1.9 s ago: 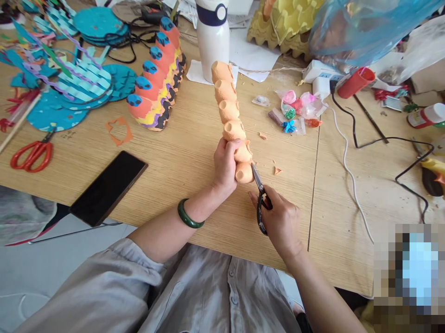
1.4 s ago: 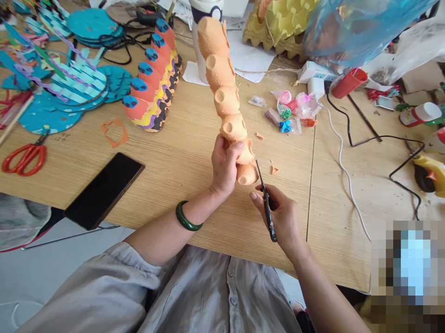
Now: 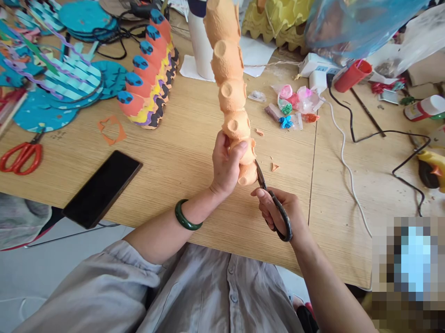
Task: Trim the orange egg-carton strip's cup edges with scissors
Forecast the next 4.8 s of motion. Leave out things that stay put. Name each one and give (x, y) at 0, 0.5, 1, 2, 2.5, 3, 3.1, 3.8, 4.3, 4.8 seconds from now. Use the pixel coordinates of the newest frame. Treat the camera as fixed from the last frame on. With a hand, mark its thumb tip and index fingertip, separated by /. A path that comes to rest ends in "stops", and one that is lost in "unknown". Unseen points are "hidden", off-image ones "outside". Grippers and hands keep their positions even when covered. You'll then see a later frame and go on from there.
orange egg-carton strip: (234, 107) (235, 118) (240, 127) (247, 133) (246, 132) (246, 132) (246, 132) (238, 126) (241, 113) (239, 115)
black-handled scissors: (268, 192) (271, 191) (276, 181) (267, 177) (275, 175) (268, 176) (267, 176) (287, 179) (274, 192) (273, 192)
left hand: (246, 138)/(242, 131) (241, 134)/(242, 136) (240, 132)/(244, 144) (246, 137)/(250, 144) (245, 134)/(250, 143) (246, 132)/(249, 148) (248, 134)/(249, 149) (240, 132)/(244, 141) (248, 137)/(250, 134) (247, 139)/(249, 134)
right hand: (252, 191)/(267, 208) (256, 188)/(258, 192) (266, 185)/(263, 175) (266, 178)/(264, 171) (267, 179)/(270, 170) (268, 177)/(264, 170) (268, 178)/(265, 171) (272, 178)/(269, 179) (270, 182)/(259, 196) (267, 180)/(257, 196)

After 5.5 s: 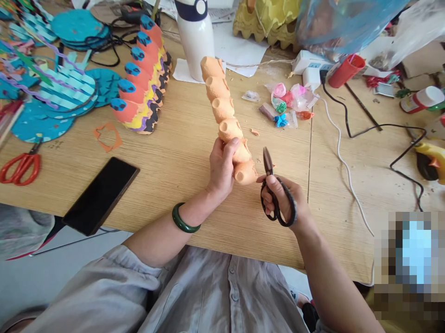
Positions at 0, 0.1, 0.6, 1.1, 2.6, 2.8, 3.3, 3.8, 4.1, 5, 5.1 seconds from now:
orange egg-carton strip: (227, 122) (228, 122) (231, 129) (248, 137) (233, 175) (238, 178) (246, 191) (246, 193) (248, 197) (256, 200) (256, 200)
black-handled scissors: (273, 183) (281, 179) (286, 167) (302, 157) (300, 157) (288, 160) (298, 154) (269, 154) (258, 157) stops
left hand: (236, 135)/(239, 138) (237, 134)/(239, 137) (238, 134)/(240, 133) (251, 144)/(255, 152) (280, 142)/(274, 129) (277, 131)/(262, 135) (263, 137)/(257, 143) (242, 127)/(253, 139) (241, 126)/(251, 139) (245, 134)/(255, 134) (246, 133)/(255, 135)
right hand: (267, 174)/(259, 185) (276, 170)/(265, 175) (271, 162)/(271, 155) (298, 152)/(297, 142) (297, 152)/(284, 145) (282, 154)/(275, 156) (281, 154)/(285, 145) (264, 164)/(266, 148) (257, 166)/(257, 150) stops

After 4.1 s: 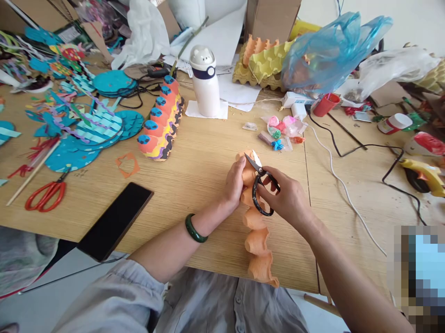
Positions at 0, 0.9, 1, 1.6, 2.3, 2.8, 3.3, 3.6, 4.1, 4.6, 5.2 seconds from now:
orange egg-carton strip: (254, 216) (262, 218) (262, 218) (262, 215) (263, 218) (252, 210) (252, 208) (254, 197) (260, 190) (258, 193) (249, 194)
black-handled scissors: (260, 178) (259, 178) (260, 178) (260, 174) (260, 177) (276, 172) (287, 173) (308, 160) (356, 188) (344, 203) (338, 202)
left hand: (245, 153)/(253, 163) (249, 159)/(256, 158) (249, 159)/(256, 159) (248, 157)/(253, 159) (252, 159)/(255, 161) (246, 152)/(253, 159) (254, 143)/(260, 151) (281, 142)/(278, 140) (308, 168)/(306, 142) (307, 184)/(311, 150) (305, 182)/(302, 153)
right hand: (260, 186)/(259, 172) (262, 186)/(261, 173) (262, 186)/(260, 173) (261, 182)/(259, 170) (263, 181)/(261, 177) (265, 170)/(265, 173) (288, 160)/(269, 168) (312, 145)/(286, 161) (380, 192)/(315, 189) (369, 225)/(305, 193) (357, 199)/(304, 193)

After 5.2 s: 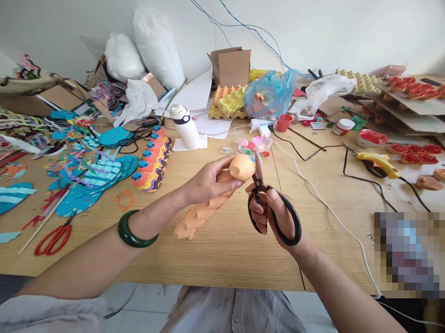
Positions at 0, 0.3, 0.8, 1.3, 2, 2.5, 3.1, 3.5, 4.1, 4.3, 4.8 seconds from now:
orange egg-carton strip: (211, 201) (212, 203) (207, 200) (210, 199) (213, 201) (201, 196) (205, 192) (217, 185) (211, 178) (206, 174) (199, 174)
black-handled scissors: (264, 192) (263, 194) (263, 198) (260, 201) (259, 200) (264, 195) (261, 190) (264, 193) (253, 196) (264, 191) (241, 206)
left hand: (246, 184)/(249, 164) (249, 185)/(251, 168) (243, 192)/(245, 181) (244, 192)/(249, 176) (245, 192)/(250, 178) (236, 193)/(240, 182) (236, 203)/(254, 183) (239, 198)/(237, 199) (225, 183)/(223, 180) (218, 183)/(218, 175) (209, 184)/(212, 171)
right hand: (265, 186)/(250, 192) (256, 183)/(251, 194) (259, 191)/(251, 196) (245, 205)/(248, 195) (246, 198)/(249, 196) (255, 186)/(252, 198) (248, 190)/(250, 183) (257, 189)/(254, 186) (244, 199)/(242, 192) (251, 192)/(251, 186) (243, 211)/(236, 200)

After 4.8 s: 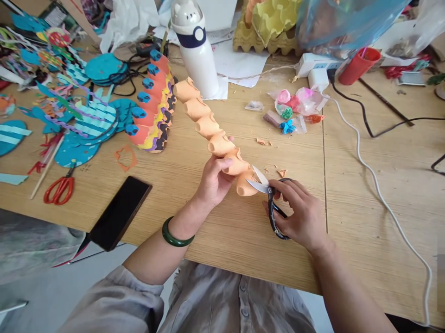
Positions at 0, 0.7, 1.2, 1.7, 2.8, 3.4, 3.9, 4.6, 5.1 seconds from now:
orange egg-carton strip: (217, 141) (221, 143) (216, 143) (213, 143) (210, 140) (203, 139) (206, 139) (212, 139) (226, 150)
black-handled scissors: (271, 193) (265, 199) (261, 201) (261, 198) (273, 192) (264, 199) (263, 199) (295, 192) (269, 203)
left hand: (231, 157)/(235, 137) (225, 154)/(234, 147) (223, 154)/(232, 143) (224, 155)/(227, 144) (227, 157)/(226, 150) (226, 157)/(223, 148) (226, 155)/(224, 156) (229, 157)/(228, 152) (239, 160)/(239, 158)
right hand: (271, 200)/(265, 184) (266, 201)/(258, 187) (262, 202)/(256, 191) (258, 199)/(256, 189) (258, 198)/(267, 184) (258, 199)/(260, 189) (264, 199)/(259, 189) (284, 195)/(272, 183) (267, 201)/(264, 215)

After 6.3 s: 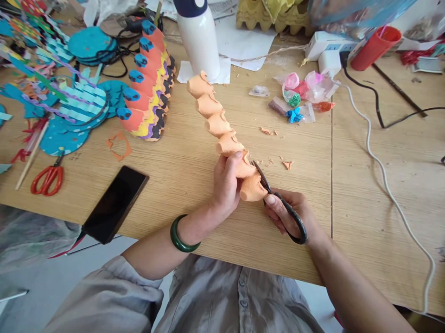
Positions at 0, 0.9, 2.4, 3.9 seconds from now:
orange egg-carton strip: (227, 140) (241, 143) (240, 140) (232, 136)
black-handled scissors: (273, 197) (296, 181) (289, 177) (267, 191)
left hand: (241, 150)/(245, 151) (247, 149)/(253, 150) (250, 154)/(249, 150) (243, 152)/(242, 151)
right hand: (262, 200)/(273, 213) (279, 185)/(280, 168) (272, 189)/(280, 167) (272, 197)/(262, 180)

